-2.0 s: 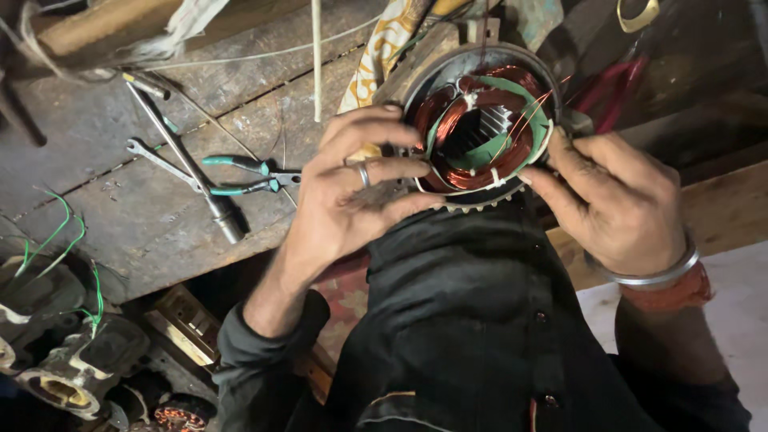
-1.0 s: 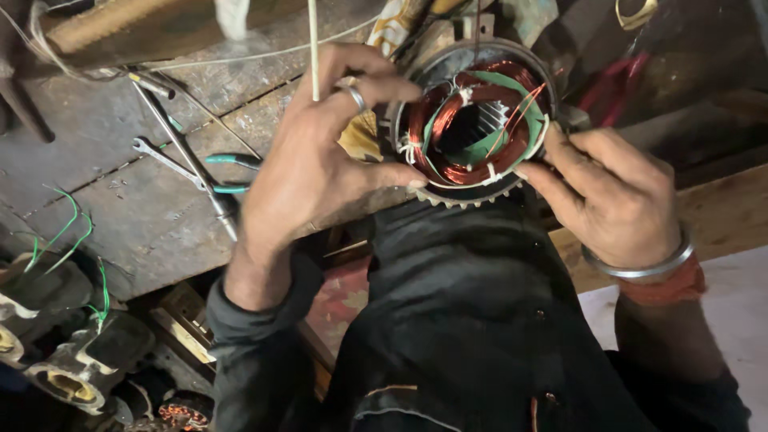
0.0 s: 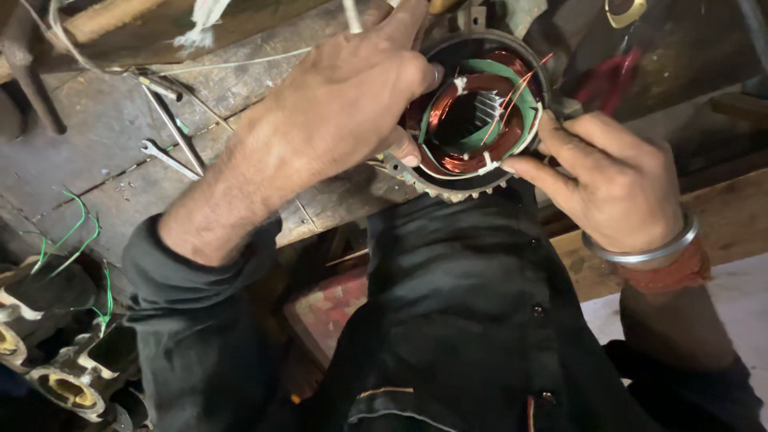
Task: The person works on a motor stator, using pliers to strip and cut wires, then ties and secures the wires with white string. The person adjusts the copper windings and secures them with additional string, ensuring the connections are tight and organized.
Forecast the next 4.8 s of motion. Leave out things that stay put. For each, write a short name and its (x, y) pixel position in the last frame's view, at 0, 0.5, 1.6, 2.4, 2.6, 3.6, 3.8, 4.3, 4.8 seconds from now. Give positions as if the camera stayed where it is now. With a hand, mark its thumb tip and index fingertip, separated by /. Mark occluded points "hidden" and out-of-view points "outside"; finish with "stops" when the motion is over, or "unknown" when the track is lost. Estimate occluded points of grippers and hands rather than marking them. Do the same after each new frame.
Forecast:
motor stator with copper windings: (478, 115) (478, 126) (459, 152) (504, 166) (504, 166) (527, 143) (528, 138) (535, 143) (566, 148)
left hand: (411, 117)/(419, 82) (404, 161)/(439, 71) (485, 174)/(490, 134) (380, 274)/(372, 261) (436, 397)/(440, 383) (476, 196)/(473, 153) (479, 208)/(466, 169) (472, 184)/(477, 159) (482, 180)/(504, 138)
right hand: (513, 169)/(541, 118) (512, 168)/(538, 119) (516, 161)/(516, 150) outside outside/(767, 239) (683, 177)/(692, 169) (682, 200)/(699, 193) (587, 202)/(619, 179) (548, 201)/(564, 183)

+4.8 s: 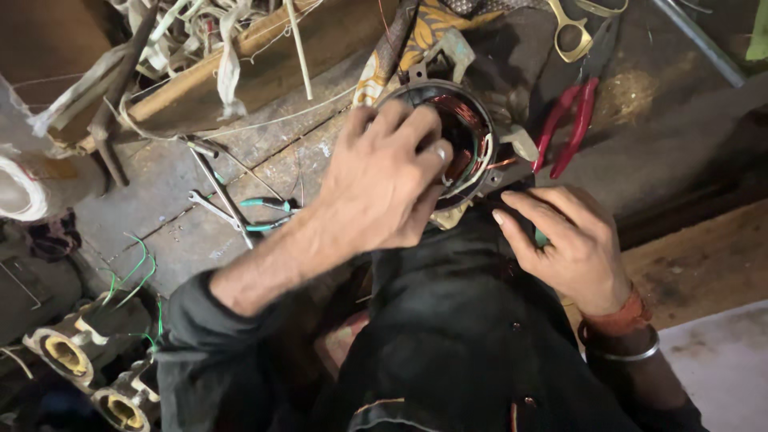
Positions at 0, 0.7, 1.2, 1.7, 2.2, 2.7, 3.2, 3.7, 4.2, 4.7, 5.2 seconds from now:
motor stator with copper windings: (437, 142) (443, 138) (446, 131) (453, 133) (449, 128) (443, 132) (440, 131) (441, 141) (437, 133) (437, 159) (427, 152)
left hand: (432, 193)/(441, 157) (428, 178)/(439, 156) (409, 165)/(438, 130) (434, 171)/(450, 132) (458, 184)/(475, 135) (450, 174)/(464, 135) (457, 193)/(458, 149) (467, 220)/(456, 173) (375, 116)/(354, 74) (369, 192)/(379, 121) (390, 190)/(356, 151)
right hand: (501, 212)/(508, 194) (491, 223)/(502, 218) (491, 230)/(493, 220) (512, 213)/(517, 196) (525, 191)/(515, 186) (471, 281)/(465, 263) (541, 228)/(534, 222) (538, 217)/(550, 165) (525, 202)/(533, 150) (483, 249)/(526, 129) (474, 160)/(497, 77)

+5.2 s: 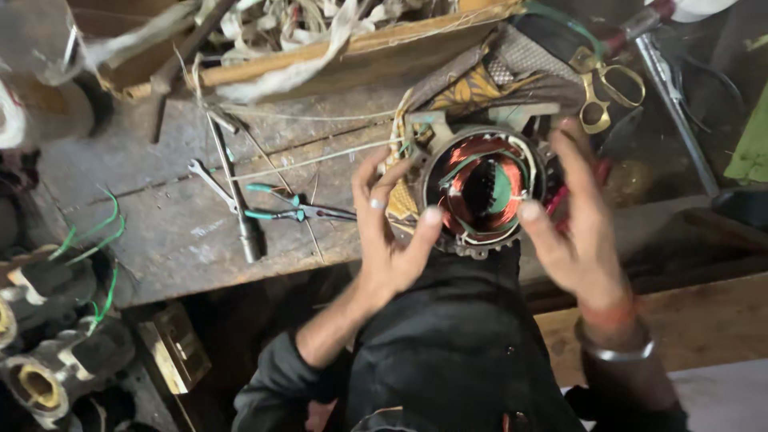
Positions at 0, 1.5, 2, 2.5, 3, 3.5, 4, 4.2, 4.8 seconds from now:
motor stator with copper windings: (482, 186) (472, 174) stops
left hand: (434, 213)/(407, 167) (435, 204)/(421, 193) (442, 205)/(423, 194) (449, 202)/(426, 186) (407, 170)/(406, 154) (394, 180)/(391, 164) (391, 151)/(370, 145) (383, 159)/(362, 156) (381, 254)/(386, 241)
right hand: (523, 203)/(559, 136) (554, 202)/(555, 194) (523, 181)/(524, 178) (590, 282)/(582, 283) (612, 309)/(599, 302) (581, 295)/(579, 291) (547, 297)/(550, 287) (538, 263)/(535, 248) (517, 232)/(523, 223)

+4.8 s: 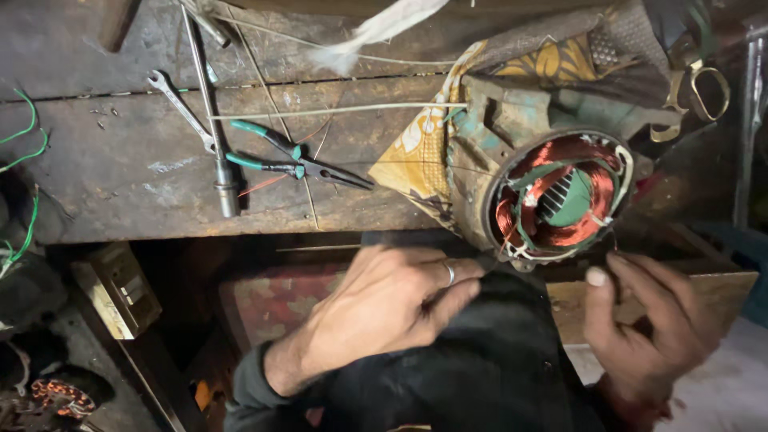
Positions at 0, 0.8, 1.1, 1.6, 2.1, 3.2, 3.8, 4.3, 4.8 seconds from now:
motor stator with copper windings: (550, 186) (550, 186) (550, 186) (550, 186) (550, 186) (569, 193) (554, 187) (570, 181) (581, 187)
left hand: (473, 298)/(475, 278) (473, 144)/(434, 96) (310, 70)/(260, 63) (379, 150)/(377, 142) (535, 237)/(562, 202) (512, 276)/(561, 208) (510, 262)/(550, 213) (530, 255)/(536, 203) (532, 283)/(571, 219)
right hand: (603, 274)/(615, 268) (604, 261)/(620, 250) (616, 275)/(624, 275) (617, 279)/(625, 274) (613, 274)/(626, 270) (587, 308)/(602, 299) (641, 254)/(724, 227) (614, 198)/(676, 163) (657, 280)/(712, 270)

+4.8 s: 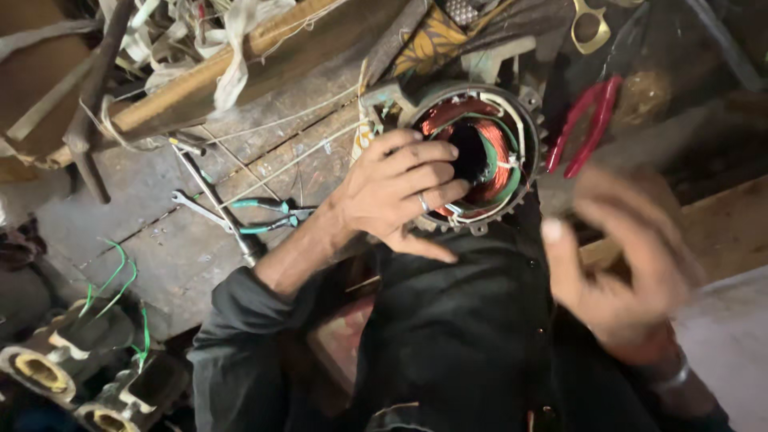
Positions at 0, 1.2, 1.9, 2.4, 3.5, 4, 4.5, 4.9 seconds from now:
motor stator with copper windings: (470, 152) (461, 164) (460, 159) (460, 158) (439, 169) stops
left hand: (454, 255)/(458, 187) (479, 256)/(511, 232) (488, 253)/(516, 215) (495, 256)/(523, 231) (492, 253)/(504, 229) (401, 244)/(400, 225) (395, 282)/(398, 281) (389, 327)/(393, 320)
right hand: (540, 214)/(574, 187) (525, 242)/(521, 236) (536, 226)/(530, 231) (546, 225)/(537, 244) (528, 239)/(529, 222) (568, 221)/(578, 209) (520, 226)/(531, 215) (545, 196)/(547, 194)

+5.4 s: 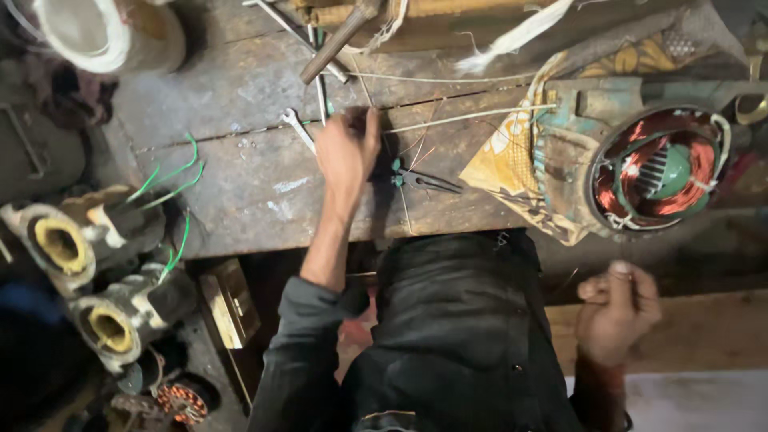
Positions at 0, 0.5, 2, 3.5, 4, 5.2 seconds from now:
thin flat metal blade: (384, 142) (374, 108) (652, 227) (607, 253) (603, 268) (423, 222)
left hand: (373, 109)/(366, 110) (372, 71)/(372, 92) (607, 266)/(603, 266) (609, 263)/(610, 266) (625, 319)/(667, 301) (430, 230)/(433, 234)
right hand: (620, 269)/(617, 268) (593, 265)/(596, 257) (674, 255)/(695, 243) (643, 274)/(671, 271) (636, 309)/(684, 293) outside

